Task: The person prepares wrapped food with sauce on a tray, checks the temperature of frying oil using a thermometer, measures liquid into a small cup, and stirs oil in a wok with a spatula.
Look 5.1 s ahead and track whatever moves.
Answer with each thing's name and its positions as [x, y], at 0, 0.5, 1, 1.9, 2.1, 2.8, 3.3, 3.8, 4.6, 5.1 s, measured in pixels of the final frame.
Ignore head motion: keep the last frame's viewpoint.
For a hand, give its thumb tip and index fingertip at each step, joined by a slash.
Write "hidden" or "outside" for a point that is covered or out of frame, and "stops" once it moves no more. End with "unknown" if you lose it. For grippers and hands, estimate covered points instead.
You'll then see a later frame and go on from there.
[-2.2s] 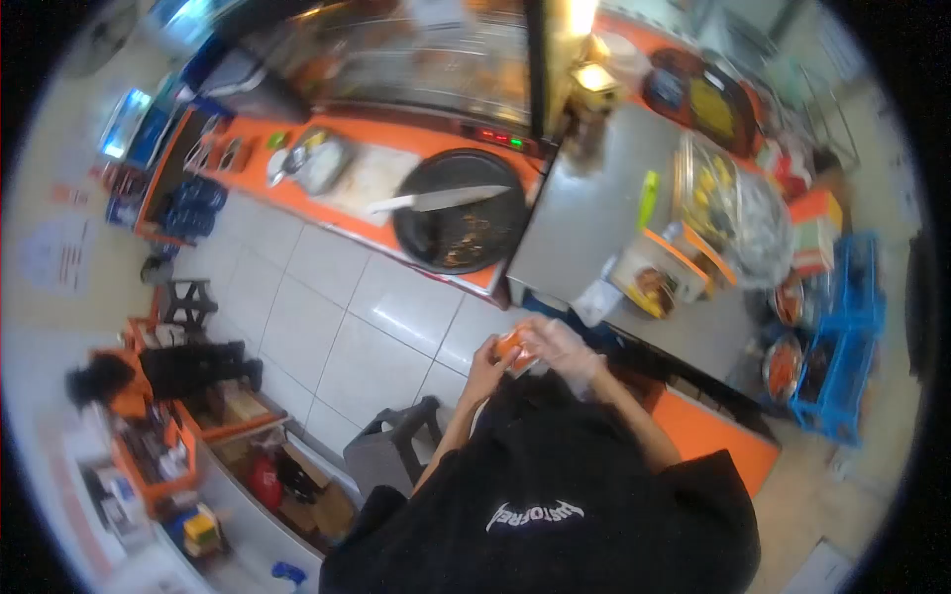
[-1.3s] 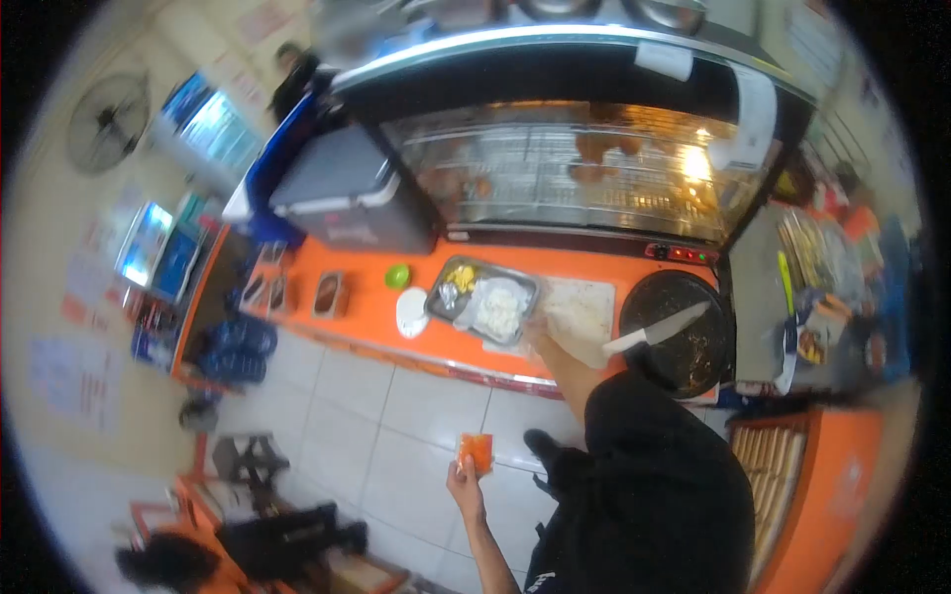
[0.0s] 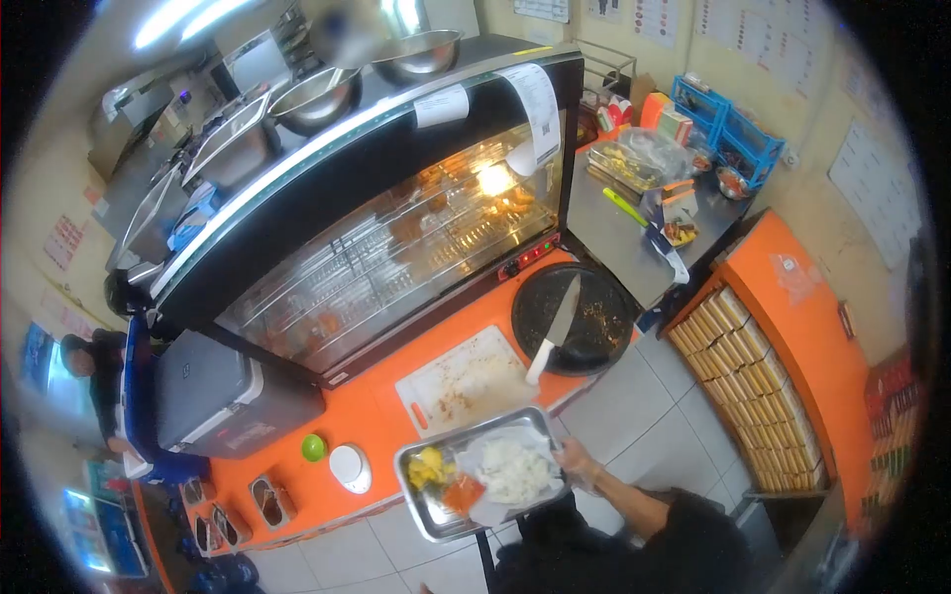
orange sauce packet: [462, 493] outside outside [166, 554] [146, 527] [129, 399] [133, 314] [157, 255] [191, 184] [212, 147]
steel tray with rice and egg: [483, 474] outside outside [153, 546] [133, 520] [120, 396] [127, 309] [151, 251] [189, 179] [211, 143]
left hand: [430, 580]/[434, 591] outside outside outside [188, 585]/[193, 586] [111, 410]/[113, 410] [137, 367]/[138, 371] [150, 258]/[149, 262] [179, 191]/[180, 193] [198, 172]/[199, 174]
right hand: [550, 448]/[545, 445] [396, 574]/[392, 568] outside/[259, 591] [172, 540]/[177, 539] [154, 517]/[158, 519] [134, 409]/[138, 408] [138, 320]/[140, 320] [158, 262]/[160, 262] [195, 182]/[196, 185] [215, 146]/[216, 147]

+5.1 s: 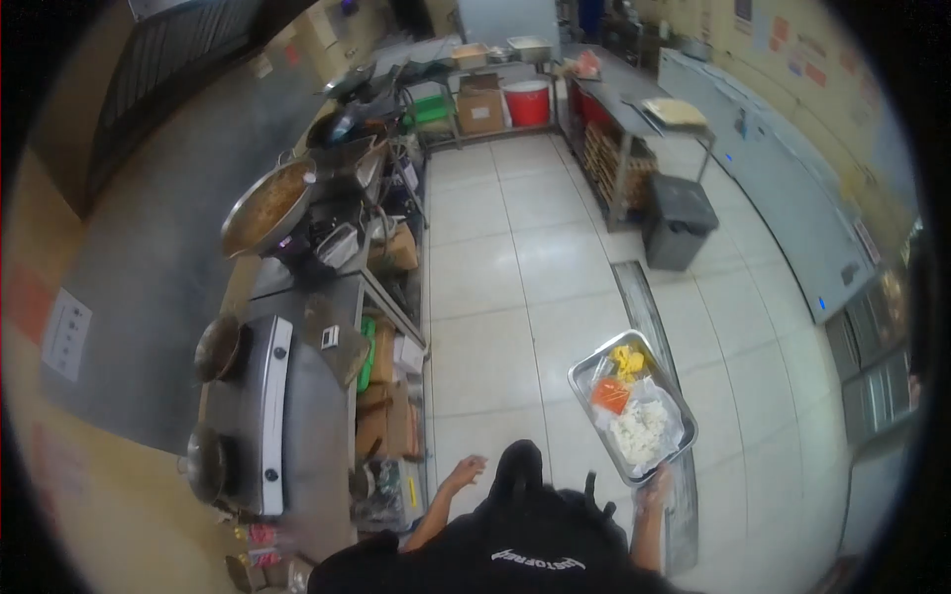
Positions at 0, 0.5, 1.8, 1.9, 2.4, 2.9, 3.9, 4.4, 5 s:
orange sauce packet: [609, 395] [551, 211] [443, 98] [441, 91] [442, 55] [442, 64] [433, 71] stops
steel tray with rice and egg: [632, 407] [573, 219] [454, 99] [452, 93] [451, 57] [451, 66] [439, 74] stops
small steel pan of dark sauce: [339, 245] [339, 245] [411, 110] [415, 99] [429, 73] [410, 65] [412, 75] stops
black plastic bag: [428, 70] [428, 70] [428, 70] [428, 70] [428, 70] [394, 62] [393, 77] stops
clear plastic tub with wire skimmer: hidden [368, 106] [368, 106] [368, 106] [368, 106] [368, 106] [368, 106] [368, 106] [390, 107]
left hand: [481, 455]/[482, 458] [352, 253]/[355, 262] [410, 106]/[410, 108] [412, 96]/[412, 98] [423, 70]/[426, 74] [408, 62]/[408, 66] [420, 73]/[422, 77] [440, 70]/[441, 73] [439, 83]/[442, 85]
right hand: [658, 458]/[650, 450] [597, 219]/[590, 222] [463, 83]/[462, 85] [460, 79]/[460, 80] [452, 45]/[451, 47] [452, 54]/[451, 56] [426, 52]/[427, 56] [420, 91]/[418, 96] [411, 94]/[409, 99]

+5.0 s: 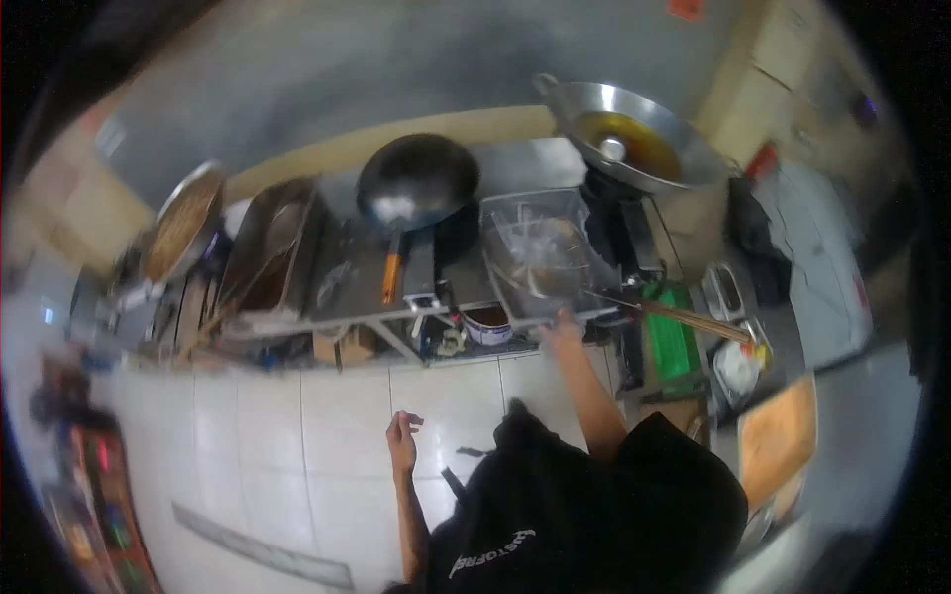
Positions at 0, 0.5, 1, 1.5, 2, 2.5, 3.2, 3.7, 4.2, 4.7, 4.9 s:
clear plastic tub with wire skimmer: [545, 255] [639, 342] [782, 272] [730, 195] [729, 201] [715, 191] hidden hidden hidden hidden hidden
black wok with wooden handle: [418, 181] [418, 181] [418, 181] [423, 184] [430, 118] [408, 112] [410, 166] [408, 152] stops
long metal spatula: hidden hidden hidden hidden hidden hidden hidden [269, 260] [269, 260] [277, 254] [253, 283]
left hand: [403, 409]/[419, 416] [369, 374]/[377, 385] [392, 311]/[377, 304] [405, 269]/[397, 273] [427, 163]/[419, 156] [467, 148]/[463, 154] [463, 193]/[458, 200] [373, 274]/[395, 288] [239, 395]/[245, 395] [182, 343]/[196, 345] [189, 332]/[204, 333]
right hand: [551, 309]/[560, 303] [648, 426]/[645, 425] [785, 320]/[780, 321] [726, 224]/[728, 223] [709, 223]/[704, 221] [711, 218]/[706, 224] [724, 229]/[733, 229] [422, 361]/[420, 359] [210, 298]/[216, 292] [237, 276]/[243, 275] [210, 309]/[216, 313]

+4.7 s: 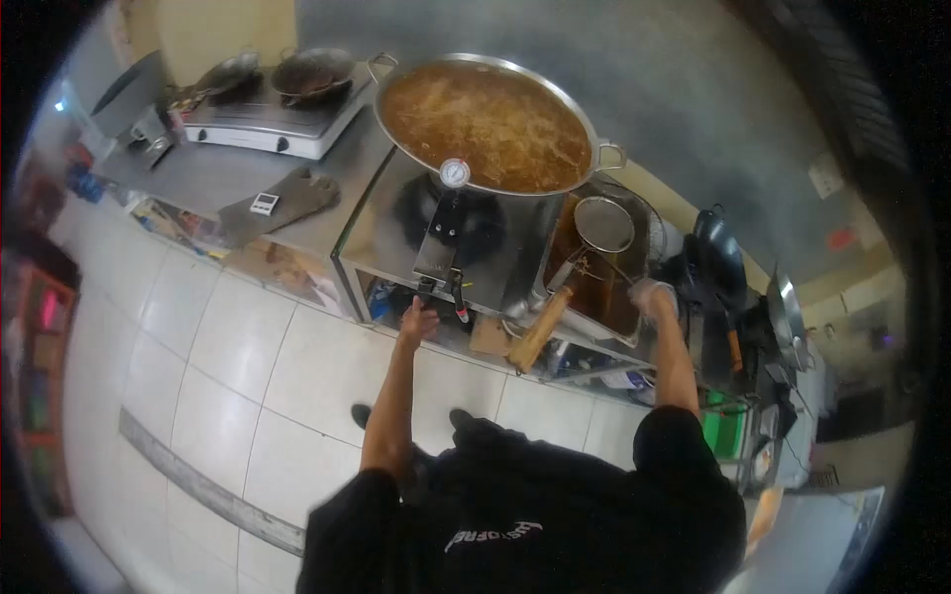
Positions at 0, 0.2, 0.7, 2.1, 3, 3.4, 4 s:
long metal spatula: [606, 264] [601, 292] [598, 309] [660, 192] [591, 170] [539, 162] [502, 126]
dial thermometer: [455, 172] [455, 172] [455, 172] [458, 175] outside outside outside
left hand: [417, 293]/[427, 301] [417, 275]/[433, 285] [406, 277]/[425, 289] [470, 176]/[479, 142] outside outside outside
right hand: [639, 298]/[638, 298] [642, 334]/[641, 340] [611, 399]/[612, 411] [711, 264]/[720, 275] [606, 135]/[624, 140] [544, 147]/[554, 153] [526, 87]/[541, 94]

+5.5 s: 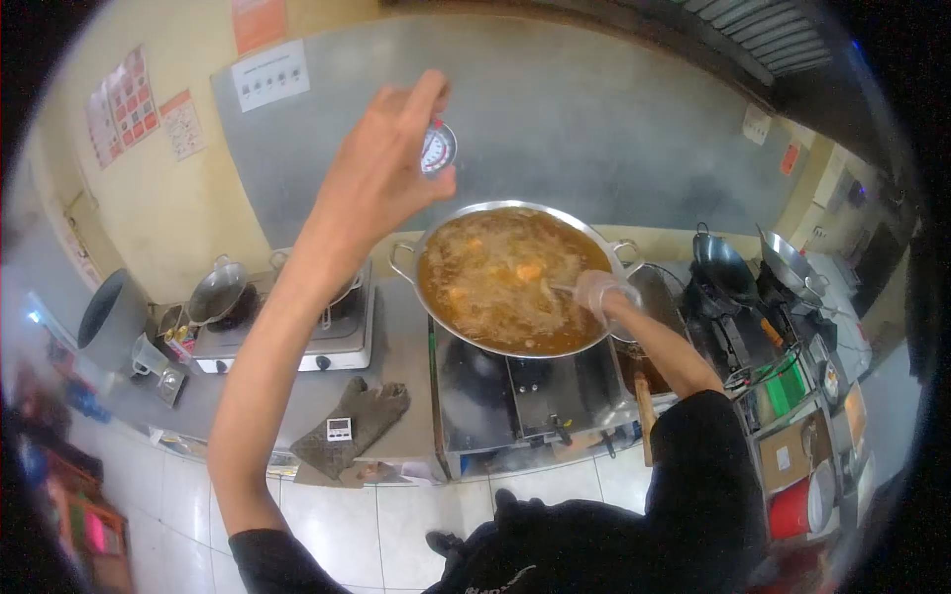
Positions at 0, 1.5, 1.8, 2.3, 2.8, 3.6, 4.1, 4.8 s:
long metal spatula: [557, 287] [518, 282] [535, 293] [635, 274] [697, 320] [672, 333] [674, 334] [663, 338]
dial thermometer: [435, 148] [322, 241] [320, 263] [411, 310] [552, 359] [566, 358] [575, 357] [571, 351]
left hand: [447, 160]/[441, 97] [324, 266]/[285, 200] [325, 291]/[289, 233] [430, 324]/[410, 282] [577, 361]/[563, 344] [580, 357]/[564, 339] [606, 357]/[592, 336] [592, 351]/[580, 338]
right hand: [584, 284]/[591, 287] [572, 296]/[569, 281] [580, 288]/[579, 272] [697, 311]/[693, 302] [730, 383]/[729, 370] [694, 367]/[693, 358] [692, 359]/[689, 353] [684, 363]/[687, 349]

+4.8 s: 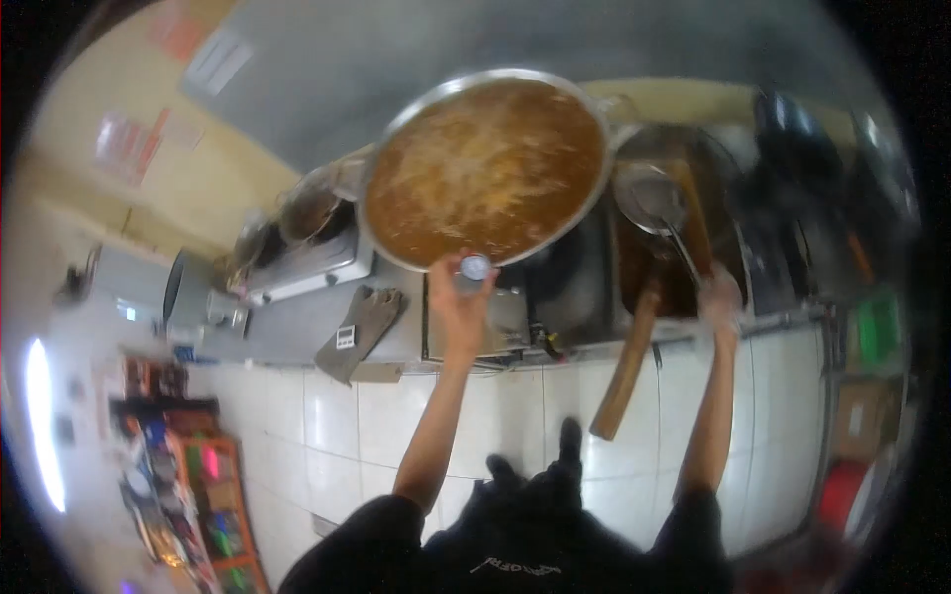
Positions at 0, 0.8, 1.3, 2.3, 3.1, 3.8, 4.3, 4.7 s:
dial thermometer: [474, 269] [313, 334] hidden hidden hidden hidden hidden hidden
small clear measuring cup: hidden hidden [222, 315] [211, 322] [174, 323] [177, 315] stops
small steel pan of yellow oil: [234, 270] [234, 270] [234, 270] [234, 270] [205, 248] [142, 307] stops
left hand: [494, 271]/[461, 257] [292, 436]/[292, 441] [238, 412]/[238, 410] [196, 323]/[199, 321] [160, 327]/[164, 324] [151, 335]/[152, 329] stops
right hand: [708, 283]/[716, 260] [291, 361]/[299, 356] [262, 355]/[266, 351] [194, 290]/[202, 289] [206, 250]/[209, 247] [134, 305]/[139, 301] [132, 305]/[133, 298] [128, 304]/[129, 296]

